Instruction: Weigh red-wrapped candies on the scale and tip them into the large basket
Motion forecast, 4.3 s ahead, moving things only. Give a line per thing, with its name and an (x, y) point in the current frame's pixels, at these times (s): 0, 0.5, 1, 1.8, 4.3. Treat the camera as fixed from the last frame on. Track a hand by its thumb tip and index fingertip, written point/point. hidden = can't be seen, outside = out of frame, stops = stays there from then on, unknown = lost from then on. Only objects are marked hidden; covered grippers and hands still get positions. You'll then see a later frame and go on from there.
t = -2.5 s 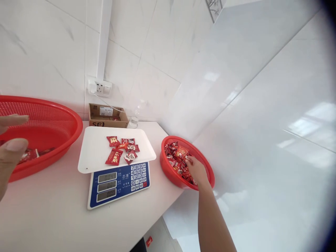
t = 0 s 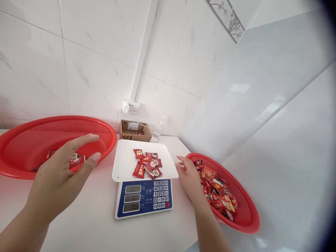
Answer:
red basket full of candies: (220, 193) (218, 192) (217, 193) (228, 195) (216, 181)
right hand: (177, 164)/(176, 158) (192, 183)/(192, 183) (192, 183)/(193, 183) (192, 183)/(191, 183) (193, 185)/(191, 184)

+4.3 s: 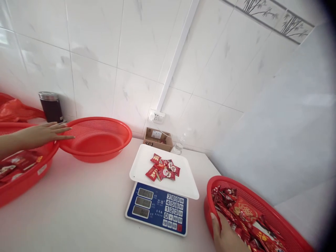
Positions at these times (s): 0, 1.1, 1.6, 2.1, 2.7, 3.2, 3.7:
red basket full of candies: (252, 220) (258, 226) (263, 230) (254, 219) (261, 227) (264, 234) (266, 234)
red candy with yellow figure: (156, 159) (156, 159) (156, 159) (156, 159) (137, 151) hidden hidden
red candies with gold lettering: (153, 173) (153, 173) (153, 167) (136, 148) (115, 149) (96, 149) (96, 149)
left hand: (58, 133)/(71, 137) (158, 185)/(163, 157) (159, 169)/(159, 162) (143, 152)/(142, 150) (141, 151)/(138, 148) (162, 168)/(164, 154) (176, 174)/(175, 167)

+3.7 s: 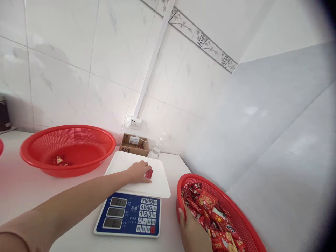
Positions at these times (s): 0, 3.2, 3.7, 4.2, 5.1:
red basket full of candies: (218, 216) (201, 213) stops
red candy with white label: hidden hidden hidden (162, 167) (121, 170)
right hand: (183, 210)/(184, 207) (194, 215)/(201, 204) unknown

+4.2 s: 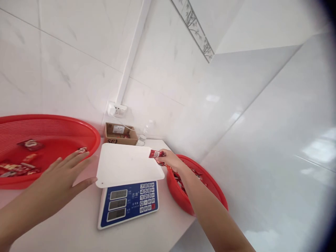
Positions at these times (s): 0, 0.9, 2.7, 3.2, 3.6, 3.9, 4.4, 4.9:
red candy with white label: (155, 154) (112, 163) stops
large plain red candy packet: hidden hidden hidden (192, 192) (190, 168) (154, 157) (129, 160) (123, 160)
right hand: (156, 159)/(157, 156) (137, 146)/(136, 141) (189, 191)/(191, 187) (193, 198)/(186, 188) (190, 168)/(186, 169) (158, 152)/(156, 153) (134, 168)/(136, 164) (134, 164)/(131, 156)

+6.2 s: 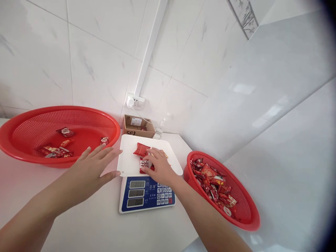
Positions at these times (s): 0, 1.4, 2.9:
red basket full of candies: (222, 190) (221, 189) (241, 198)
left hand: (120, 171)/(121, 152) (121, 169)/(121, 151) (166, 183)/(164, 165)
right hand: (140, 170)/(141, 161) (205, 188)/(203, 193) (205, 191)/(203, 198)

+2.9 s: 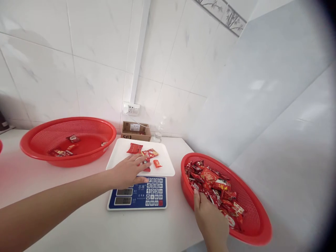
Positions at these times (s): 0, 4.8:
left hand: (149, 180)/(151, 165) (117, 154)/(118, 151)

